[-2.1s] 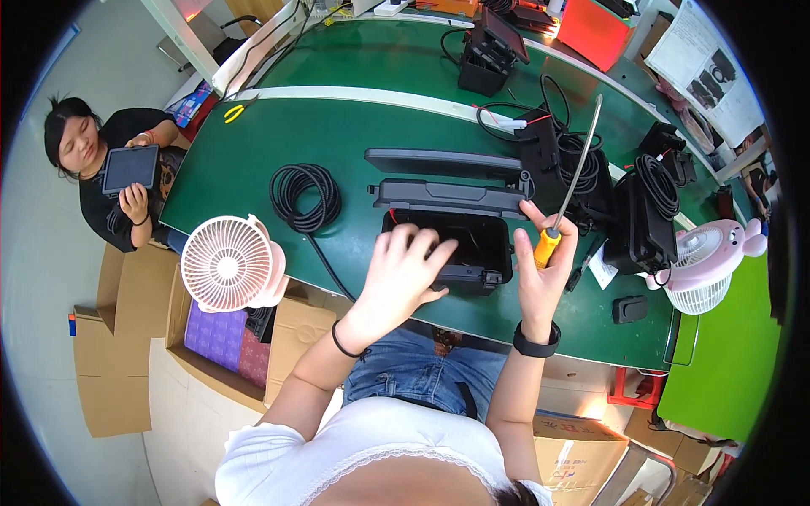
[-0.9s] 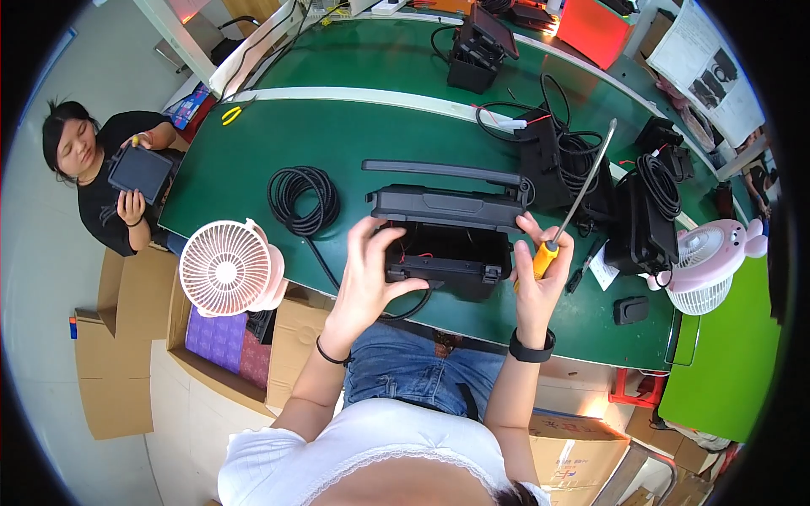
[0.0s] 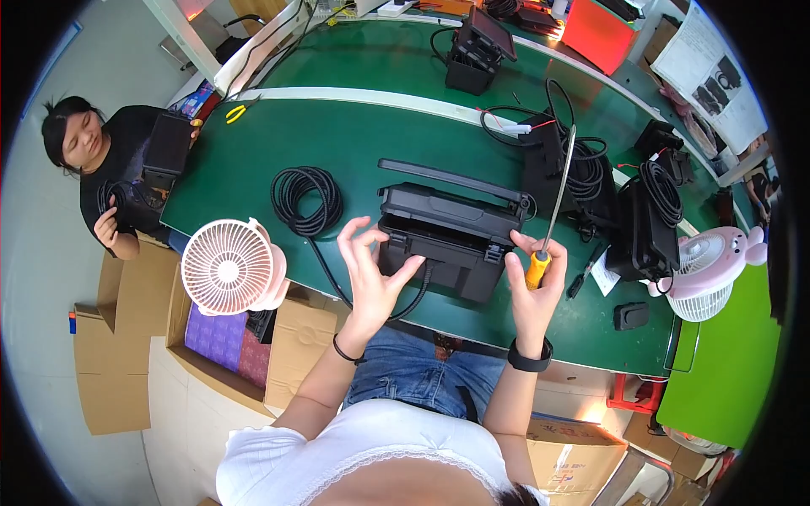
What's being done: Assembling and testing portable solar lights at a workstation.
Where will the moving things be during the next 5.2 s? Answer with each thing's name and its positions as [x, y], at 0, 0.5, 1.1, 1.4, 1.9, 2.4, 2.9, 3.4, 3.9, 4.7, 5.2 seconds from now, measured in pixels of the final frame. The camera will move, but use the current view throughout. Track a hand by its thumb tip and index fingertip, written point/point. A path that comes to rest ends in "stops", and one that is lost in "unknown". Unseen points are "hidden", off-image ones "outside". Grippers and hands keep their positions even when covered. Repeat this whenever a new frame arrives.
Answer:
yellow-handled screwdriver: [547, 240] [547, 238] [541, 235] [526, 241] [522, 248] [521, 251] [518, 255] [531, 257] [538, 259] [548, 243] [527, 252]
left hand: [420, 256]/[382, 231] [418, 253]/[390, 236] [420, 261]/[382, 230] [421, 259]/[378, 219] [421, 256]/[382, 230] [419, 257]/[393, 235] [420, 253]/[397, 204] [423, 254]/[394, 223] [422, 252]/[394, 218] [419, 254]/[387, 237] [420, 253]/[386, 234]
right hand: [509, 254]/[533, 242] [512, 249]/[534, 240] [501, 257]/[525, 240] [486, 275]/[519, 246] [484, 275]/[519, 251] [485, 278]/[518, 257] [483, 278]/[515, 258] [484, 280]/[519, 261] [488, 274]/[526, 262] [489, 263]/[528, 246] [479, 273]/[522, 254]

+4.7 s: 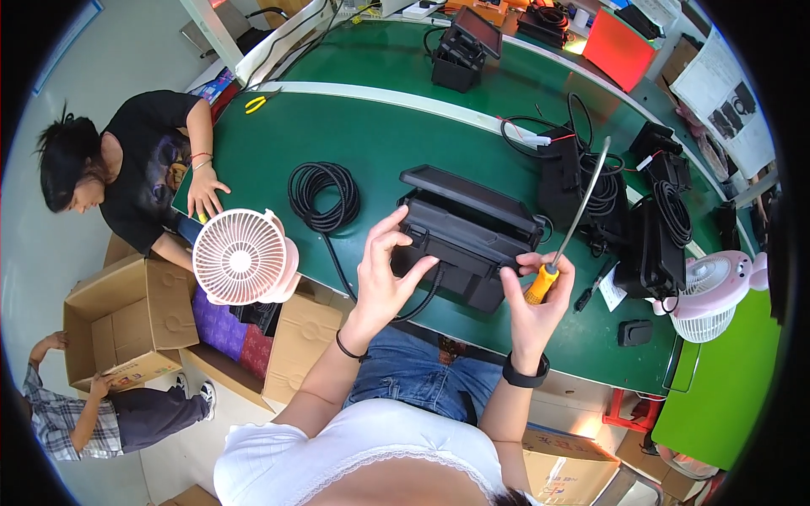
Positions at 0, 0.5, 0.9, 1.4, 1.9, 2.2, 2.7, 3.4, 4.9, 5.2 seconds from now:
yellow-handled screwdriver: [559, 254] [539, 261] [550, 243] [545, 228] [545, 223] [544, 221] [534, 209] [525, 258] [460, 287] [460, 291]
black solar light with cable: [466, 240] [463, 240] [466, 236] [473, 232] [481, 219] [475, 216] [471, 211] [442, 189] [430, 182] [439, 188]
left hand: [431, 258]/[402, 238] [433, 257]/[401, 236] [431, 252]/[401, 232] [433, 247]/[402, 225] [424, 207]/[399, 165] [426, 216]/[400, 163] [433, 235]/[441, 237] [453, 174]/[446, 150] [415, 160]/[420, 157] [427, 164]/[431, 158]
right hand: [501, 271]/[540, 256] [490, 280]/[534, 264] [510, 259]/[539, 248] [514, 245]/[534, 234] [508, 242]/[534, 224] [506, 238]/[533, 224] [496, 224]/[520, 213] [517, 279]/[524, 261] [462, 311]/[456, 298] [461, 315]/[469, 297]

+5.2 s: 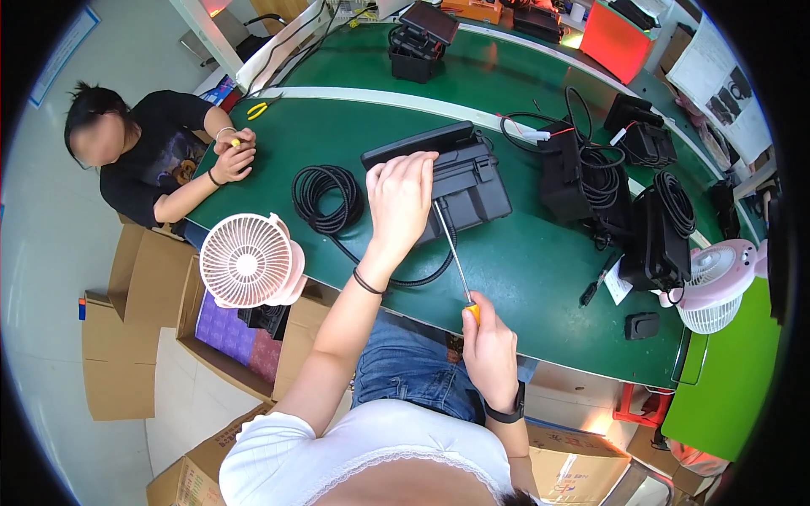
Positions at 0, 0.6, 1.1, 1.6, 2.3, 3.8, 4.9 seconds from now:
yellow-handled screwdriver: [466, 288] [461, 287] [577, 276] [550, 259] [544, 236] [574, 255] [557, 269]
black solar light with cable: [438, 185] [441, 184] [447, 223] [425, 251] [315, 102] [279, 112] [279, 112]
black solar light with cable: [420, 43] [420, 43] [420, 43] [420, 43] [420, 43] [480, 199] [461, 245]
left hand: [429, 163]/[433, 158] [430, 164]/[434, 156] [440, 244]/[429, 212] [421, 305]/[424, 295] [350, 122]/[350, 100] [503, 281]/[518, 275] [435, 215]/[431, 157]
right hand: [467, 312]/[474, 295] [458, 313]/[462, 296] [539, 283]/[556, 282] [501, 261]/[525, 266] [524, 246]/[534, 252] [546, 259]/[548, 264] [513, 277]/[536, 276]

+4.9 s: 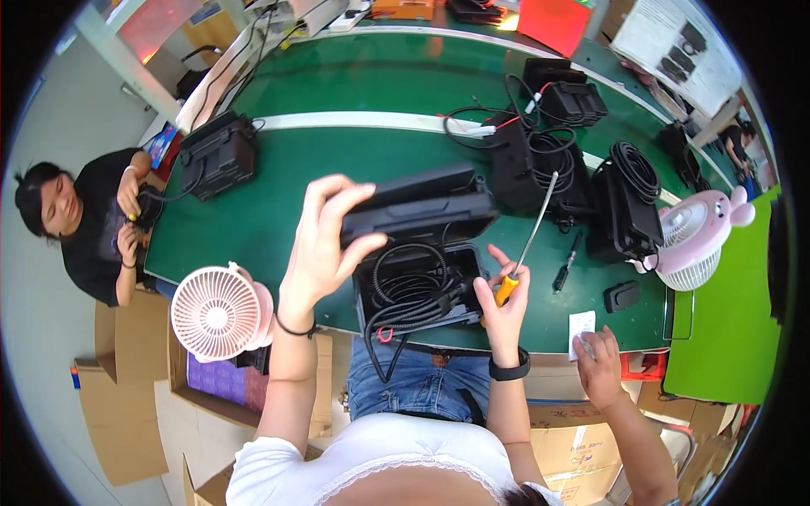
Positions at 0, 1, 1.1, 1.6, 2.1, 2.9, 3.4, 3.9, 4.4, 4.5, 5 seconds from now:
yellow-handled screwdriver: [520, 262] [509, 271] [509, 272] [505, 269] [507, 222] [545, 230] [544, 250] [526, 247] [527, 247] [529, 247] [529, 259]
black solar light with cable: [418, 259] [413, 255] [413, 256] [411, 255] [410, 255] [427, 248] [430, 251] [427, 241] stops
left hand: [384, 239]/[367, 184] [331, 288]/[330, 250] [339, 304]/[339, 264] [390, 303]/[384, 293] [402, 333]/[390, 312] [414, 315]/[397, 286] [409, 302]/[358, 266] [394, 283]/[366, 271] [389, 275]/[373, 253] [388, 269]/[373, 256] [388, 266]/[356, 228]
right hand: [477, 279]/[501, 273] [474, 292]/[491, 283] [474, 292]/[491, 284] [471, 291]/[489, 281] [472, 240]/[491, 231] [492, 246]/[520, 239] [490, 266]/[520, 263] [466, 276]/[508, 264] [467, 273]/[507, 263] [469, 273]/[509, 264] [476, 284]/[511, 279]

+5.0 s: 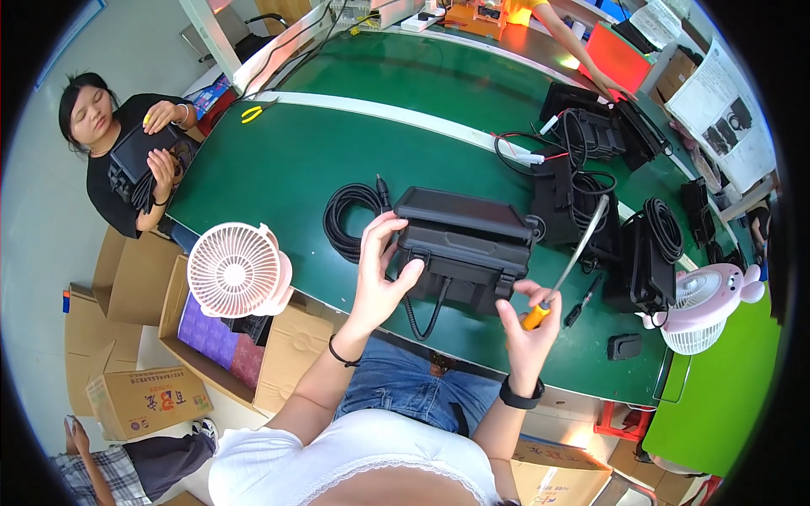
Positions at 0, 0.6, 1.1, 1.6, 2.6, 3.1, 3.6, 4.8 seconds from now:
yellow-handled screwdriver: [554, 290] [565, 290] [563, 270] [555, 269] [553, 282] [559, 268] [564, 259] [536, 241]
left hand: [422, 265]/[400, 220] [426, 261]/[414, 223] [428, 259]/[414, 222] [423, 244]/[416, 202] [421, 258]/[412, 210] [421, 255]/[412, 207] [421, 252]/[412, 207] [431, 263]/[393, 215]
right hand: [500, 302]/[533, 305] [511, 290]/[543, 294] [518, 262]/[538, 275] [509, 268]/[539, 273] [494, 281]/[530, 287] [499, 267]/[535, 276] [516, 258]/[544, 266] [500, 250]/[518, 252]

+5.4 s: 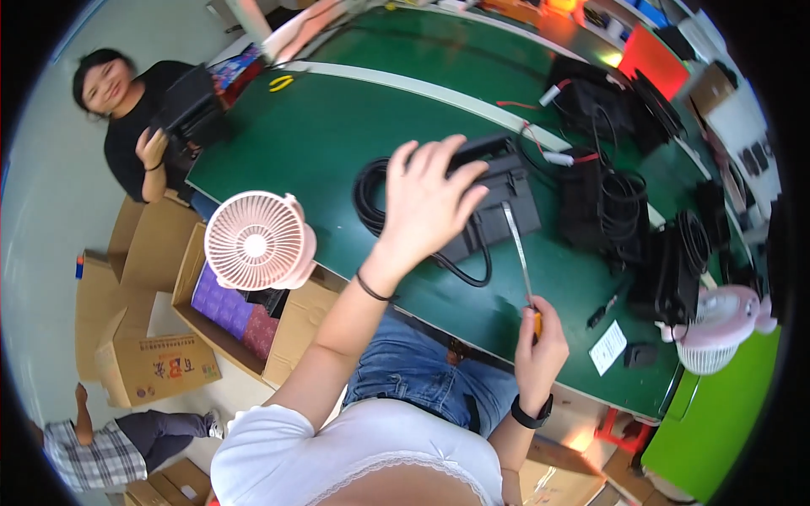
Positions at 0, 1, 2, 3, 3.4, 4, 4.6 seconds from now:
yellow-handled screwdriver: [529, 293] [513, 304] [511, 314] [487, 306] [489, 307] [489, 310] [478, 298]
left hand: [480, 190]/[479, 167] [499, 186]/[493, 162] unknown
right hand: [533, 310]/[535, 299] [514, 317]/[520, 306] [505, 330]/[509, 317] [483, 334]/[500, 316] [493, 340]/[505, 312] [484, 329]/[498, 313] [495, 301]/[464, 293]

